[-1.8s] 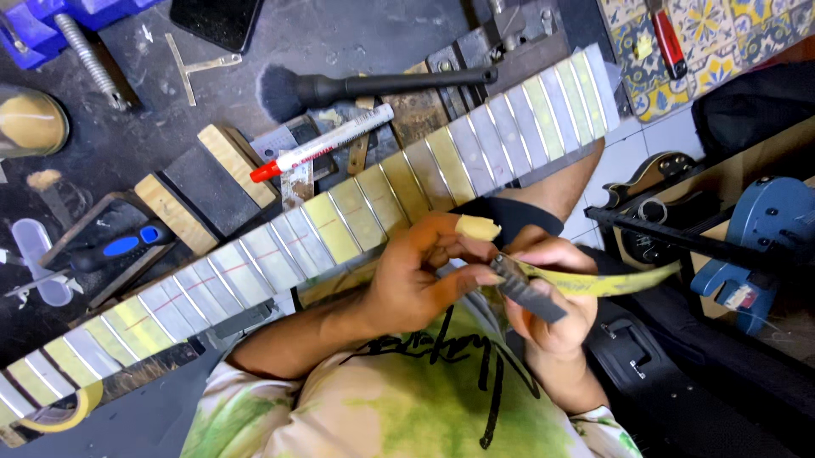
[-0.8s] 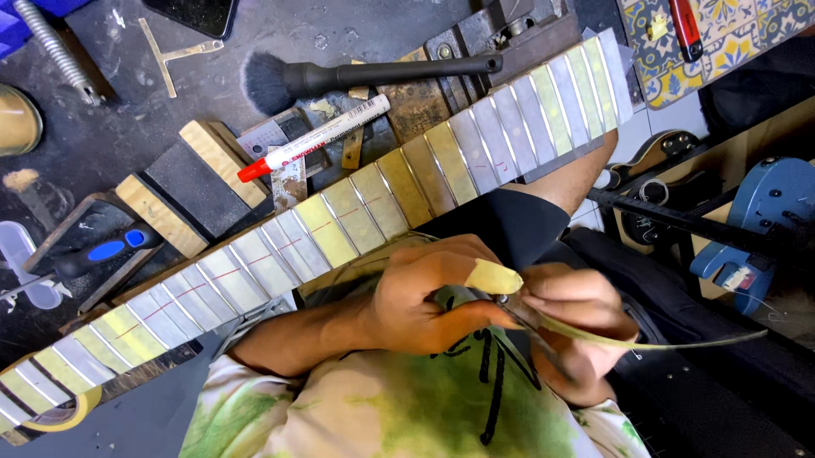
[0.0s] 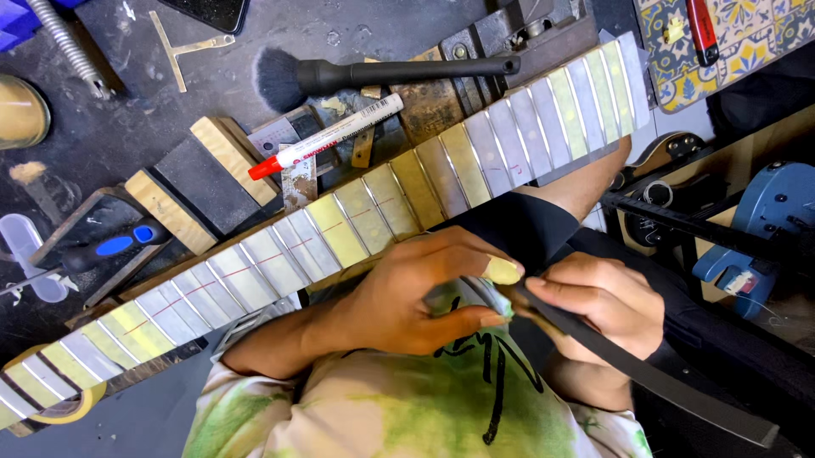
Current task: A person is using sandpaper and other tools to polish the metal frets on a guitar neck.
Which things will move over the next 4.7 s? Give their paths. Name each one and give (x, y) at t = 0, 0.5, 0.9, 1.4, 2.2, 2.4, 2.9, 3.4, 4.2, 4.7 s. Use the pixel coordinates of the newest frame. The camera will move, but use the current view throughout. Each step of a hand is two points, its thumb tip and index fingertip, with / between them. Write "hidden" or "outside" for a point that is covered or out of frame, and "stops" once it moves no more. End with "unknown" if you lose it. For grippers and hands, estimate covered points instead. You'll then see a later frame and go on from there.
sandpaper strip folded around a fret file: (586, 336) (557, 356) (558, 353) (554, 267) (543, 237) (504, 169) (525, 218) (534, 249) (484, 184) (517, 241)
left hand: (501, 314)/(512, 269) (503, 292)/(532, 296) (515, 294)/(520, 313) (471, 226)/(437, 218) (450, 184)/(420, 196) (429, 195)/(423, 187) (430, 190)/(416, 192) (439, 196)/(426, 190) (444, 199)/(440, 182) (455, 196)/(437, 186)
right hand: (516, 306)/(534, 281) (531, 283)/(524, 295) (513, 322)/(492, 273) (500, 216)/(518, 207) (486, 183)/(505, 180) (458, 102)/(476, 124) (480, 172)/(501, 162) (498, 196)/(511, 192) (468, 128)/(479, 129) (489, 170)/(500, 168)

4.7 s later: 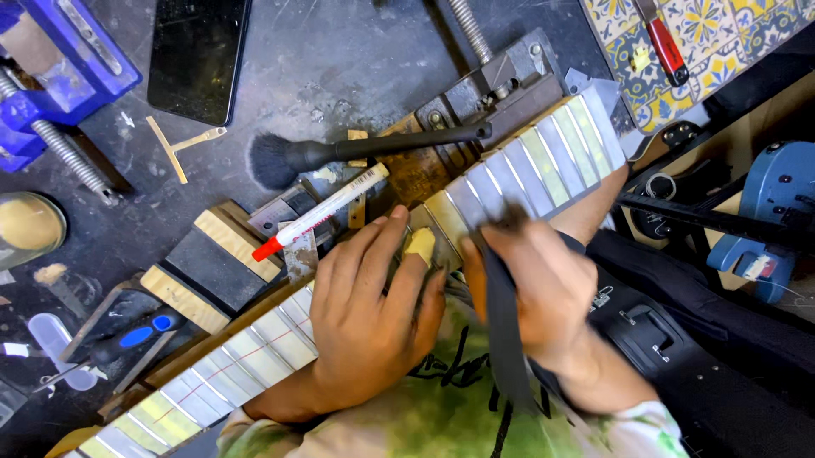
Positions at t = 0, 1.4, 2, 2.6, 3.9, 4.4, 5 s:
sandpaper strip folded around a fret file: (502, 305) (421, 183) (412, 188) (445, 203) (571, 371) (602, 408) (575, 393)
left hand: (437, 271)/(420, 259) (431, 272)/(419, 264) (433, 272)/(415, 264) (435, 275)/(415, 261) (482, 345)/(463, 313) (514, 425)/(495, 387) (487, 392)/(457, 368)
right hand: (466, 239)/(477, 234) (451, 193)/(444, 180) (455, 206)/(456, 200) (437, 187)/(446, 191) (506, 332)/(515, 323) (525, 418)/(513, 385) (602, 411)/(527, 371)

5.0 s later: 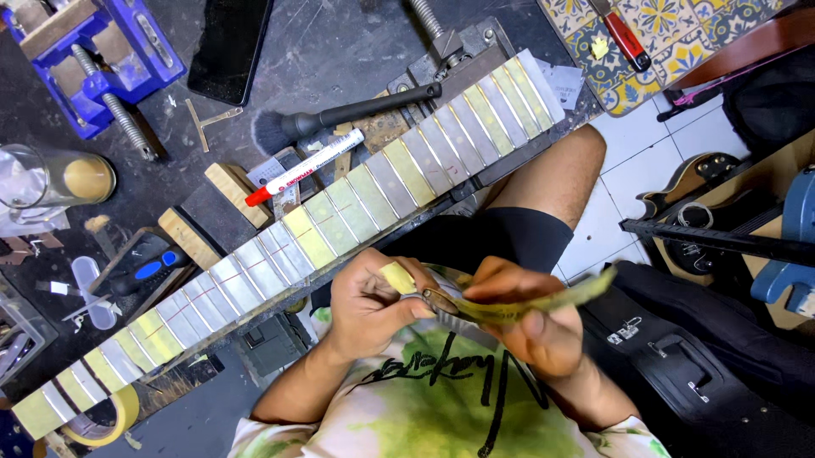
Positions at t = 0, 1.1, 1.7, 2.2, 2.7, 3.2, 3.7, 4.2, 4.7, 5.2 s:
sandpaper strip folded around a fret file: (509, 309) (486, 300) (502, 306) (449, 320) (427, 305) (461, 242) (461, 249) (408, 172) (390, 142) (409, 192)
left hand: (428, 309)/(403, 287) (437, 298)/(418, 269) (419, 310)/(406, 262) (401, 284)/(396, 299) (385, 290)/(363, 289) (382, 204)/(354, 181) (382, 200)/(349, 183) (380, 205)/(348, 175) (369, 197)/(346, 173) (374, 198)/(350, 183)
right hand: (527, 316)/(469, 293) (485, 309)/(483, 300) (444, 304)/(456, 278) (438, 281)/(421, 267) (395, 310)/(413, 259) (414, 206)/(429, 202) (415, 205)/(431, 199) (370, 139)/(381, 137) (364, 123)/(375, 126) (383, 162)/(394, 155)

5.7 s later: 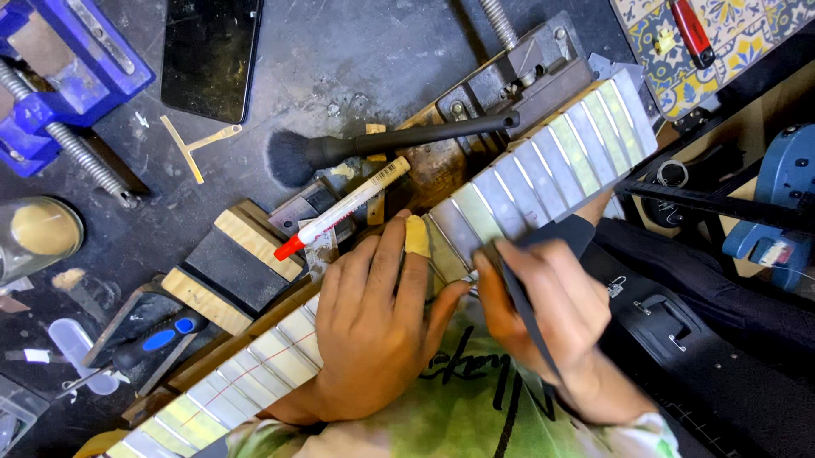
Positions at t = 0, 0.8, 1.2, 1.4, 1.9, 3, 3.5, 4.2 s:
sandpaper strip folded around a fret file: (522, 305) (454, 210) (503, 276) (460, 217) (462, 224) (492, 265) (532, 329) (552, 340)
left hand: (472, 282)/(417, 250) (470, 294)/(416, 250) (471, 288)/(418, 244) (470, 289)/(417, 241) (468, 289)/(418, 233) (468, 286)/(418, 235) (473, 280)/(418, 254) (482, 280)/(422, 227)
right hand: (480, 253)/(496, 246) (449, 194)/(455, 191) (467, 231)/(479, 223) (447, 192)/(456, 192) (455, 202)/(458, 195) (469, 236)/(483, 219) (492, 265)/(506, 256) (514, 306)/(521, 304)

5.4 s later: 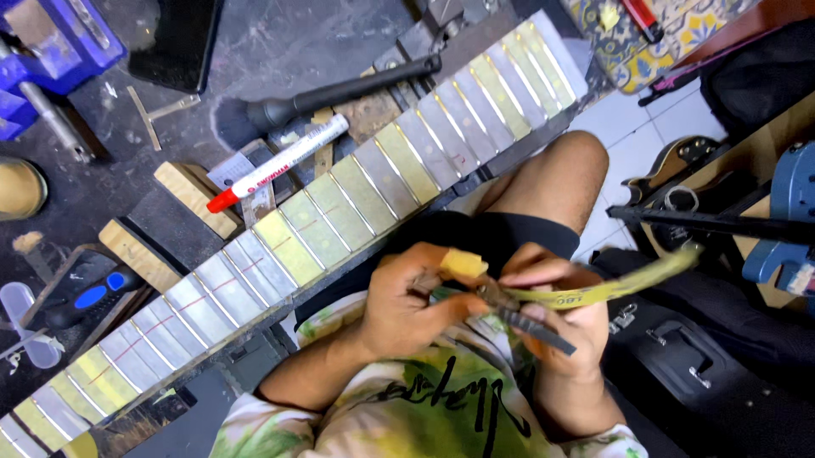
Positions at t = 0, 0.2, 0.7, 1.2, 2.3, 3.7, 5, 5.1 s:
sandpaper strip folded around a fret file: (541, 303) (540, 288) (555, 339) (515, 348) (463, 290) (384, 216) (412, 248) (397, 225)
left hand: (483, 305)/(471, 263) (491, 293)/(473, 252) (486, 325)/(459, 287) (461, 367)/(446, 322) (342, 241)/(296, 223) (342, 212)/(300, 196) stops
right hand: (523, 310)/(506, 285) (522, 298)/(513, 279) (527, 363)/(512, 312) (467, 335)/(472, 310) (397, 260)/(408, 244) (355, 164)/(365, 169) (382, 207)/(397, 202) (368, 178)/(377, 183)

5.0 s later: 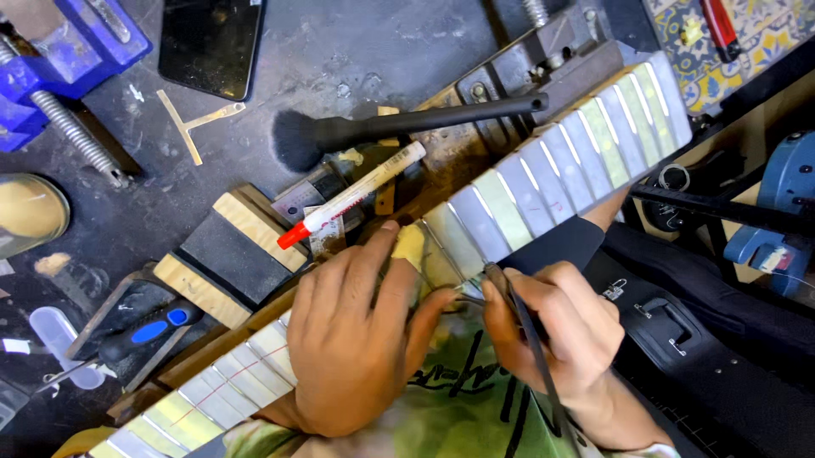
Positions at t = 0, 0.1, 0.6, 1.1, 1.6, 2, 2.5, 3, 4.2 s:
sandpaper strip folded around a fret file: (528, 333) (516, 313) (529, 339) (525, 323) (495, 269) (474, 262) (511, 310) (524, 336) (589, 366)
right hand: (488, 282)/(506, 280) (480, 258)/(487, 261) (483, 287)/(507, 275) (483, 272)/(498, 269) (464, 234)/(475, 236) (469, 224)/(466, 217) (473, 250)/(484, 252) (483, 281)/(502, 275) (534, 328)/(542, 334)

